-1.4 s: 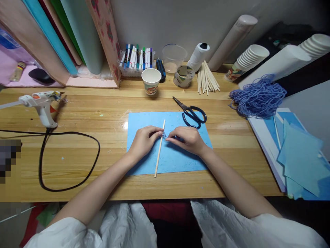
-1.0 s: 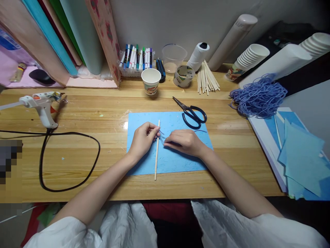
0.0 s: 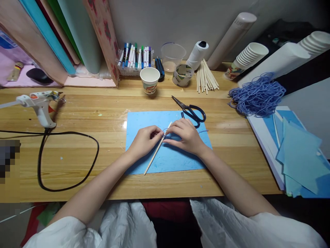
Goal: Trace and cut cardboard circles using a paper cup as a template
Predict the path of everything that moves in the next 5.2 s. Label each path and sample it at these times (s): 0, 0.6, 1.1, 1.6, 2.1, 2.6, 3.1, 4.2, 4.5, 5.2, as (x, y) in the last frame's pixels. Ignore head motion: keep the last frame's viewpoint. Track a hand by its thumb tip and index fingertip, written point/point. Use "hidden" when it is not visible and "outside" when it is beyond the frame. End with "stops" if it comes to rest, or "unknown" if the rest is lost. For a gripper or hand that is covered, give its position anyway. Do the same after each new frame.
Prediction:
wooden stick: (158, 148) (166, 148) (167, 147) (171, 144) (168, 148) (169, 147) (170, 147) (173, 149) stops
left hand: (164, 133)/(164, 137) (163, 132)/(163, 136) (163, 133)/(164, 137) (163, 132)/(163, 137) (162, 132)/(163, 138) (163, 133)/(163, 138) (159, 127)/(161, 134) (164, 135)/(164, 133) (165, 136)/(165, 139) (167, 139)/(165, 138)
right hand: (164, 139)/(167, 134) (163, 137)/(163, 138) (164, 136)/(163, 138) (163, 137)/(164, 137) (163, 136)/(164, 136) (161, 138)/(165, 136) (165, 136)/(162, 131) (167, 140)/(171, 140) (167, 138)/(172, 141) (167, 137)/(172, 138)

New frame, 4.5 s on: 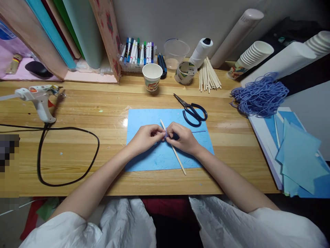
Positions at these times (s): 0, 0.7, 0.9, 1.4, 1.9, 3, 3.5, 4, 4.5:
wooden stick: (173, 147) (174, 146) (173, 146) (173, 146) (170, 144) (161, 128) (167, 105) (156, 131) (158, 132)
short piece of blue string: (166, 135) (169, 133) (168, 133) (168, 135) (166, 133) (167, 120) (169, 108) (162, 135) (165, 132)
left hand: (166, 134)/(166, 136) (168, 137)/(167, 135) (167, 137)/(166, 136) (168, 135)/(166, 137) (163, 127)/(162, 132) (150, 118)/(149, 121) (144, 86)/(145, 99) (161, 127)/(155, 132) (162, 133)/(167, 130)
right hand: (168, 136)/(173, 139) (168, 135)/(173, 136) (168, 134)/(170, 135) (166, 135)/(166, 136) (169, 133)/(173, 135) (180, 121)/(189, 129) (183, 123)/(178, 124) (167, 134)/(168, 135) (168, 132)/(167, 134)

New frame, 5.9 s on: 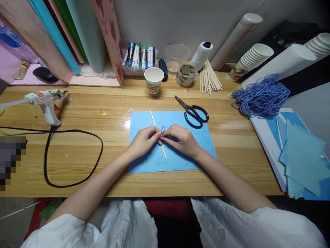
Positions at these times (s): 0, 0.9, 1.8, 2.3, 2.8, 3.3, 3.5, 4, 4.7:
wooden stick: (158, 135) (159, 134) (160, 135) (161, 135) (161, 134) (163, 131) (164, 129) (168, 126) (164, 126)
short piece of blue string: (163, 130) (161, 129) (161, 136) (162, 135) (161, 136) (157, 136) (154, 136) (152, 140) (145, 128)
left hand: (162, 132)/(163, 138) (160, 135)/(161, 122) (163, 137)/(162, 132) (164, 137)/(162, 135) (159, 135)/(158, 132) (148, 141)/(150, 140) (145, 137)/(145, 138) (146, 145)/(146, 151) (157, 130)/(158, 142)
right hand: (162, 138)/(162, 139) (160, 138)/(159, 136) (163, 138)/(167, 141) (165, 137)/(166, 140) (165, 136)/(164, 134) (173, 134)/(174, 131) (177, 131)/(174, 134) (181, 122)/(178, 127) (171, 133)/(169, 135)

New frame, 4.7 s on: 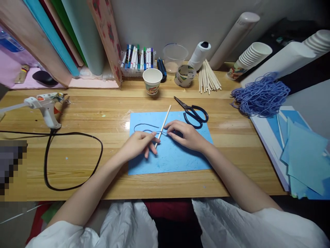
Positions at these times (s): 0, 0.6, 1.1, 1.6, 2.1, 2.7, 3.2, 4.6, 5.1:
wooden stick: (163, 127) (164, 133) (162, 136) (161, 135) (162, 135) (163, 135) (154, 131) (155, 136) (155, 137)
short piece of blue string: (144, 130) (143, 130) (147, 125) (155, 124) (163, 126) (165, 137) (167, 141) (161, 137) (159, 138)
left hand: (157, 132)/(158, 143) (164, 133)/(164, 137) (155, 125)/(155, 135) (162, 135)/(167, 133) (164, 140)/(167, 144) (159, 132)/(162, 140) (160, 132)/(161, 136) stops
right hand: (170, 134)/(168, 136) (167, 133)/(166, 133) (166, 137)/(163, 138) (167, 140)/(163, 140) (165, 140)/(162, 137) (173, 138)/(170, 138) (172, 140)/(173, 139) (165, 138)/(164, 138) (160, 139)/(160, 140)

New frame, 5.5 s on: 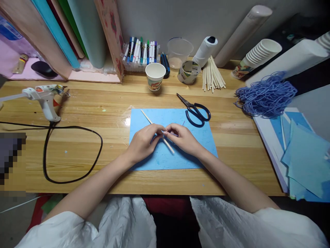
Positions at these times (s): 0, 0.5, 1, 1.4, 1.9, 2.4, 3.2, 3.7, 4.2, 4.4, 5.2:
wooden stick: (158, 132) (163, 132) (163, 132) (163, 133) (161, 131) (156, 125) (151, 119) (152, 125) stops
short piece of blue string: (165, 134) (162, 135) (164, 137) (163, 135) (161, 135) (162, 134) (168, 131) (169, 135) (168, 134) (166, 133) (154, 132)
black scissors: (193, 110) (193, 110) (193, 110) (193, 110) (193, 110) (193, 110) (190, 108) (196, 112) (186, 112) (174, 122) (165, 131)
left hand: (160, 136)/(165, 132) (160, 134)/(161, 134) (163, 138)/(162, 136) (163, 137)/(162, 136) (157, 131)/(157, 131) (146, 121)/(144, 123) (144, 117)/(143, 122) (150, 120)/(145, 124) (148, 117)/(143, 122) (146, 115)/(142, 121) (148, 118)/(145, 123)
right hand: (164, 133)/(163, 135) (163, 134)/(163, 136) (165, 133)/(164, 136) (164, 134)/(164, 136) (166, 135)/(167, 137) (170, 136)/(171, 140) (194, 109)/(188, 110) (204, 113)/(198, 111) (189, 121)/(189, 111) (179, 128)/(179, 119) (163, 137)/(170, 129)

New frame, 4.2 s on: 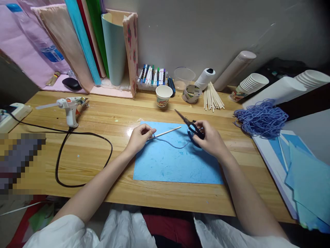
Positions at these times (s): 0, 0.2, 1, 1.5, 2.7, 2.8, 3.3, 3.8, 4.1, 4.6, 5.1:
wooden stick: (161, 134) (160, 135) (161, 135) (162, 131) (157, 130) (158, 128) (160, 127) (161, 132) (161, 131) (161, 131) (161, 134)
short piece of blue string: (174, 146) (172, 145) (162, 143) (168, 141) hidden hidden hidden hidden hidden hidden hidden
black scissors: (191, 127) (180, 135) (171, 143) (176, 141) (181, 146) (179, 144) (175, 144) stops
left hand: (157, 129)/(152, 133) (156, 127)/(151, 132) (158, 130)/(154, 134) (162, 135)/(162, 132) (168, 114)/(164, 119) (167, 116)/(166, 118) (168, 119)/(168, 125) (167, 120)/(165, 132) (168, 121)/(164, 132) (169, 121)/(164, 132) (166, 122)/(163, 132)
right hand: (193, 136)/(194, 127) (184, 141)/(184, 133) (169, 149)/(175, 142) (171, 147)/(180, 149) (184, 140)/(172, 156) (184, 140)/(171, 156) (183, 141)/(169, 156) (189, 140)/(168, 156) (191, 141)/(169, 156) (194, 144)/(170, 158) (196, 145)/(170, 156)

